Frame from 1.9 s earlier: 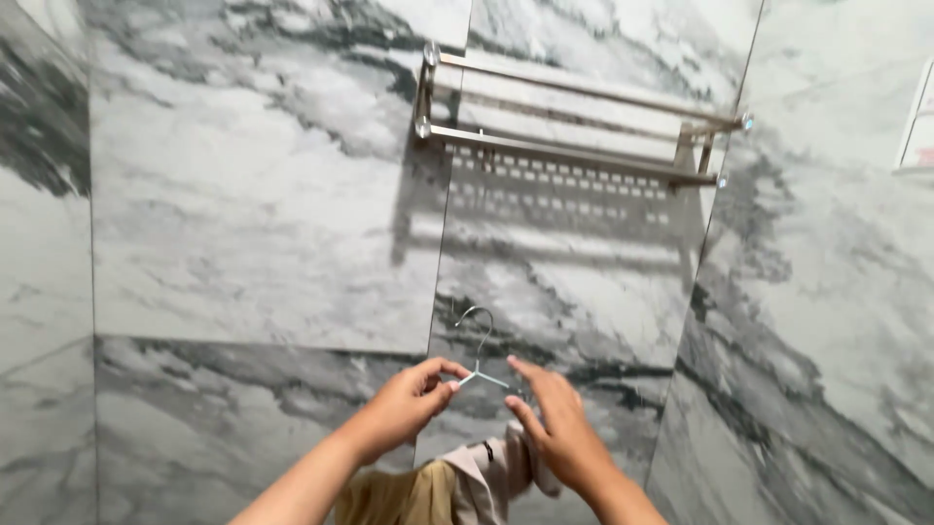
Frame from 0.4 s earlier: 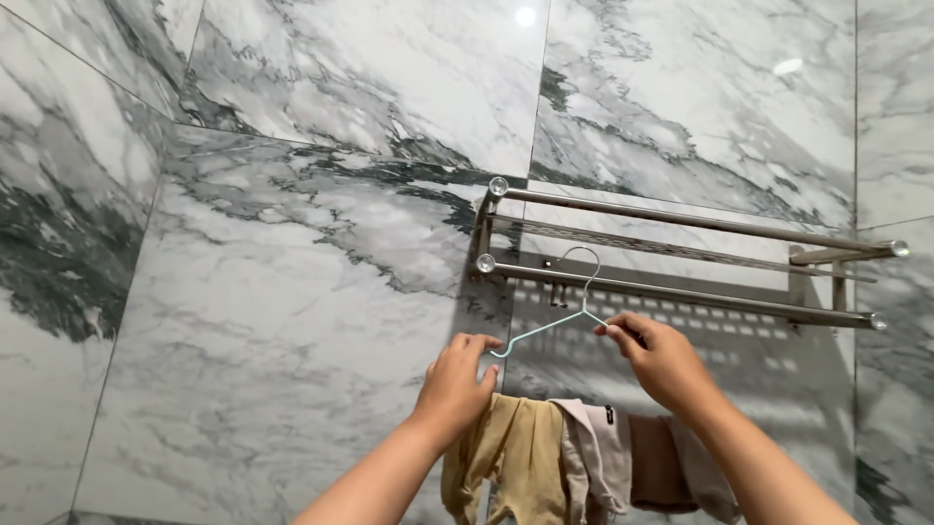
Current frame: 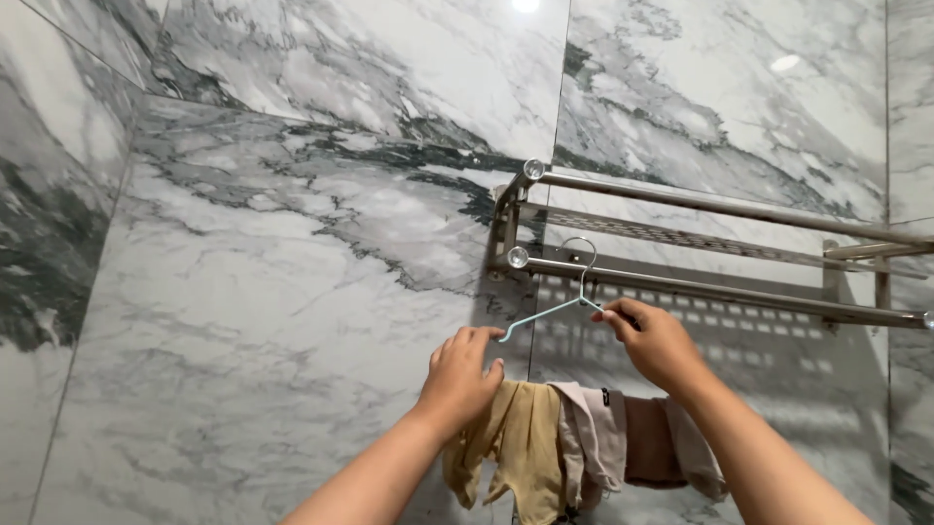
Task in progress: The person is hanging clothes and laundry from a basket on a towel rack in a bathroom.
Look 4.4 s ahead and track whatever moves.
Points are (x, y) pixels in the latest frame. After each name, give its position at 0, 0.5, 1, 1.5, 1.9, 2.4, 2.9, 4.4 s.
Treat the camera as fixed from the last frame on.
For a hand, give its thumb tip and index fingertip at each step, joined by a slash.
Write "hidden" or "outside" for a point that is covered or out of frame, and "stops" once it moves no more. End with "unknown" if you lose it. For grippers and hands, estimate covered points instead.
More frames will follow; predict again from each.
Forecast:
light blue hanger with small garments: (576, 397) (558, 407) (543, 399) (529, 408) (529, 412) (524, 407) (539, 492) (539, 492)
left hand: (499, 365)/(499, 334) (492, 373)/(485, 349) (490, 364)/(477, 325) (493, 365)/(476, 323) (502, 370)/(487, 327) (501, 413)/(488, 371) outside/(504, 522) outside
right hand: (605, 317)/(598, 318) (581, 330)/(575, 333) (568, 329)/(560, 331) (555, 344)/(554, 330) (567, 354)/(570, 329) (672, 378)/(665, 355) outside outside

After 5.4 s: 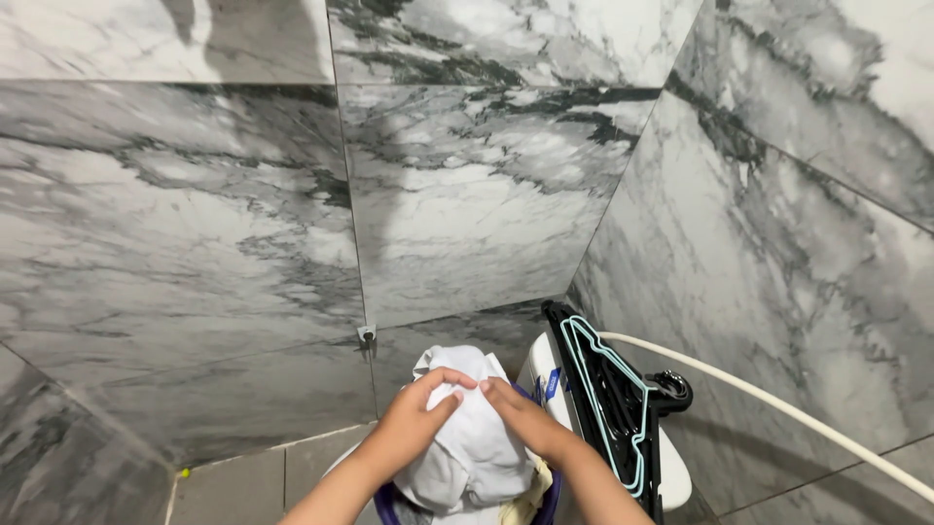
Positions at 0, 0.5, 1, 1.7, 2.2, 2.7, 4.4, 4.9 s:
white shirt: (461, 437) (459, 444) (442, 438) (462, 418) (436, 383) (430, 379) hidden (456, 405)
left hand: (461, 397)/(472, 389) (457, 383)/(465, 367) (410, 423)/(422, 418) (428, 347)/(442, 356) (380, 259)/(397, 251) (404, 258)/(427, 259) unknown
right hand: (487, 388)/(483, 384) (486, 427)/(483, 431) (448, 476)/(441, 471) (528, 425)/(523, 378) (502, 417)/(502, 347) (479, 357)/(469, 351) (640, 448)/(645, 445) (627, 434)/(641, 420)

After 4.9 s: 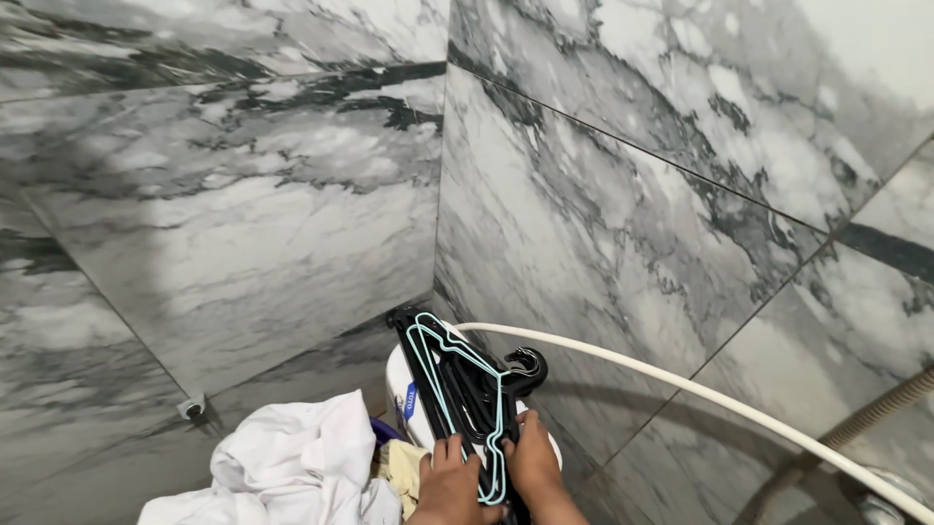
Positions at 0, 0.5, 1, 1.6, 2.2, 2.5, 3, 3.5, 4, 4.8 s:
black plastic hanger: hidden hidden (482, 413) (484, 408) (484, 406) (485, 405) (485, 404) (486, 405) (498, 416) (551, 331)
bunch of light blue hangers: (463, 398) (463, 398) (468, 402) (471, 398) (471, 392) (472, 383) (466, 353) (419, 314) (377, 306) (333, 306)
left hand: (495, 513)/(474, 463) (486, 511)/(480, 492) (484, 517)/(480, 492) (499, 511)/(490, 490) (487, 498)/(475, 487) (480, 485)/(471, 477) (471, 459)/(470, 446) (437, 405)/(435, 399) (412, 396)/(409, 388) (396, 401)/(393, 386)
right hand: (506, 442)/(519, 422) (505, 439)/(516, 430) (508, 439)/(517, 430) (520, 434)/(523, 424) (521, 433)/(520, 420) (521, 434)/(521, 421) (521, 429)/(522, 416) (519, 430)/(520, 416) (524, 461)/(530, 446) (565, 377)/(577, 365)

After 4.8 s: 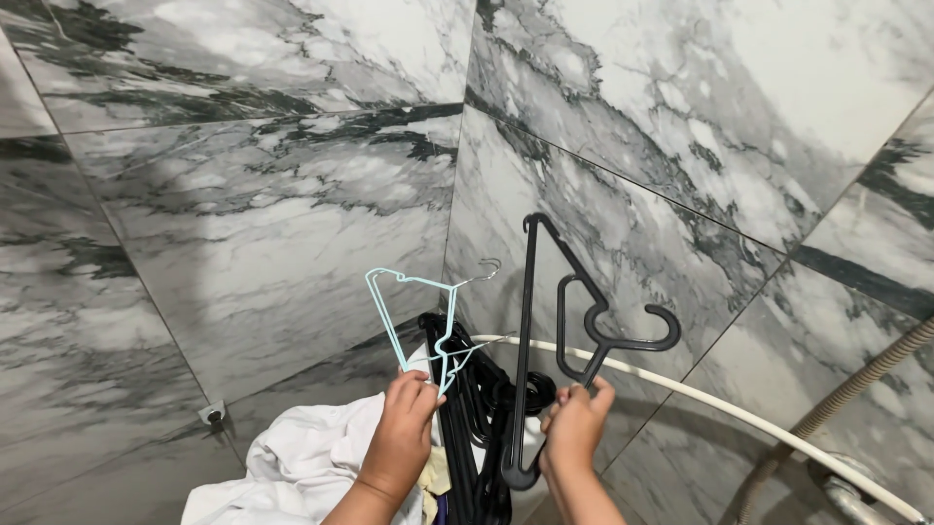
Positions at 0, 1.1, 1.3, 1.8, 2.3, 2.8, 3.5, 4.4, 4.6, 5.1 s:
white shirt: (304, 470) (304, 470) (304, 470) (304, 470) (304, 470) (312, 481) (298, 462) (267, 438) (256, 447) (242, 405)
black plastic hanger: (562, 347) (524, 359) (523, 364) (511, 368) (504, 371) (482, 360) (348, 345) (287, 272) (278, 266) (267, 213)
bunch of light blue hangers: (420, 325) (477, 369) (473, 376) (470, 387) (440, 403) stops
left hand: (437, 406)/(436, 393) (471, 482)/(473, 471) (471, 488)/(472, 480) (482, 504)/(479, 501) (477, 499)/(474, 492) (361, 489)/(351, 461) (260, 364)/(259, 344) (185, 407)/(230, 369) (187, 405)/(201, 383) (129, 203)/(122, 186)
right hand: (576, 386)/(585, 376) (553, 399)/(553, 386) (550, 403)/(550, 392) (542, 406)/(541, 395) (537, 409)/(536, 398) (519, 395)/(512, 386) (364, 378)/(367, 371) (281, 337)/(314, 299) (278, 331)/(310, 294) (308, 239)/(301, 241)

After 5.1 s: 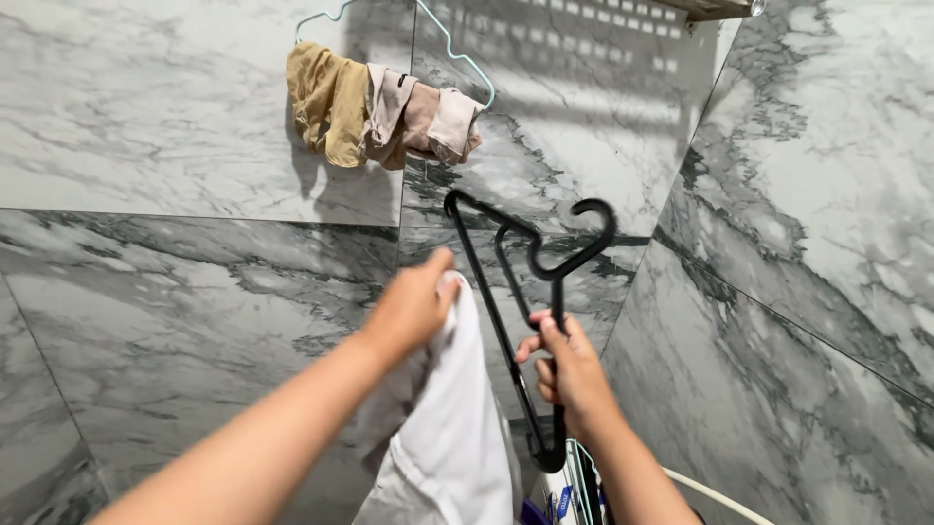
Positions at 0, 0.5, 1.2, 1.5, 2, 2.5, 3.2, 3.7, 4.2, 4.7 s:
white shirt: (445, 423) (410, 393) (412, 347) (390, 332) (386, 348) (385, 366) (409, 389) (399, 364) (381, 375) (382, 377)
black plastic hanger: (522, 299) (557, 272) (592, 228) (612, 234) (555, 271) (538, 277) (495, 299) (483, 260) (484, 247) (432, 256)
left hand: (458, 281)/(453, 270) (419, 235)/(406, 255) (415, 152)/(415, 164) (396, 111)/(399, 126) (435, 143)/(425, 147) (454, 178)/(449, 180) (492, 240)/(486, 233) (482, 225)/(461, 214) (481, 222)/(461, 211) (425, 232)/(408, 225)
right hand: (546, 321)/(536, 320) (602, 276)/(573, 273) (668, 253)/(628, 258) (688, 253)/(651, 264) (622, 271)/(601, 282) (617, 280)/(591, 292) (547, 286)/(530, 300) (545, 275)/(573, 256) (407, 351)/(443, 327) (488, 321)/(481, 322)

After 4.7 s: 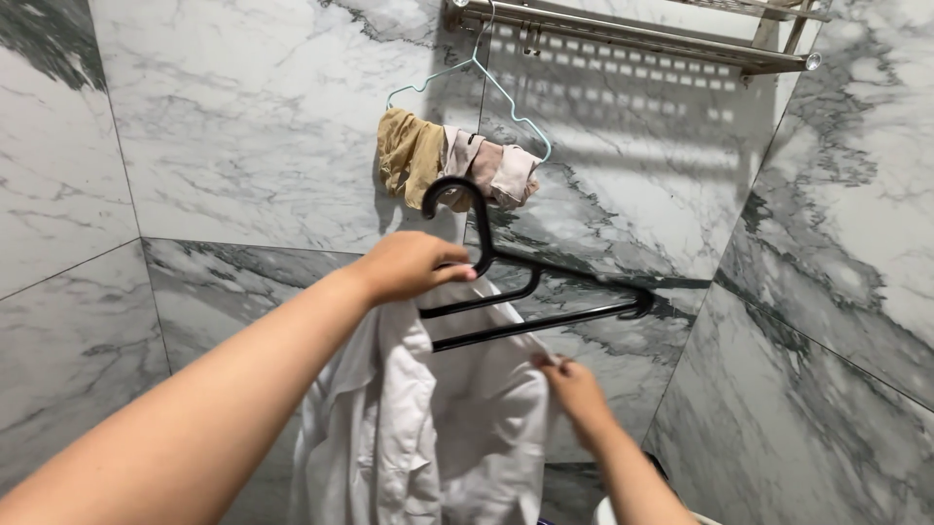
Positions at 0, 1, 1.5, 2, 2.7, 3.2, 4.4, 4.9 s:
white shirt: (430, 416) (446, 411) (452, 414) (496, 403) (459, 377) (469, 382) (469, 369) (471, 381)
black plastic hanger: (482, 300) (451, 315) (461, 295) (472, 282) (458, 267) (458, 292) (541, 292) (532, 290)
left hand: (475, 278)/(461, 270) (443, 297)/(426, 290) (443, 281)/(427, 274) (471, 261)/(460, 259) (468, 239)/(456, 222) (442, 232)/(449, 213) (332, 216)/(325, 213) (374, 217)/(378, 249)
right hand: (539, 365)/(532, 365) (594, 276)/(594, 280) (562, 286)/(575, 264) (475, 299)/(495, 279) (540, 281)/(538, 245) (548, 308)/(538, 280) (607, 301)/(591, 292) (598, 298)/(583, 292)

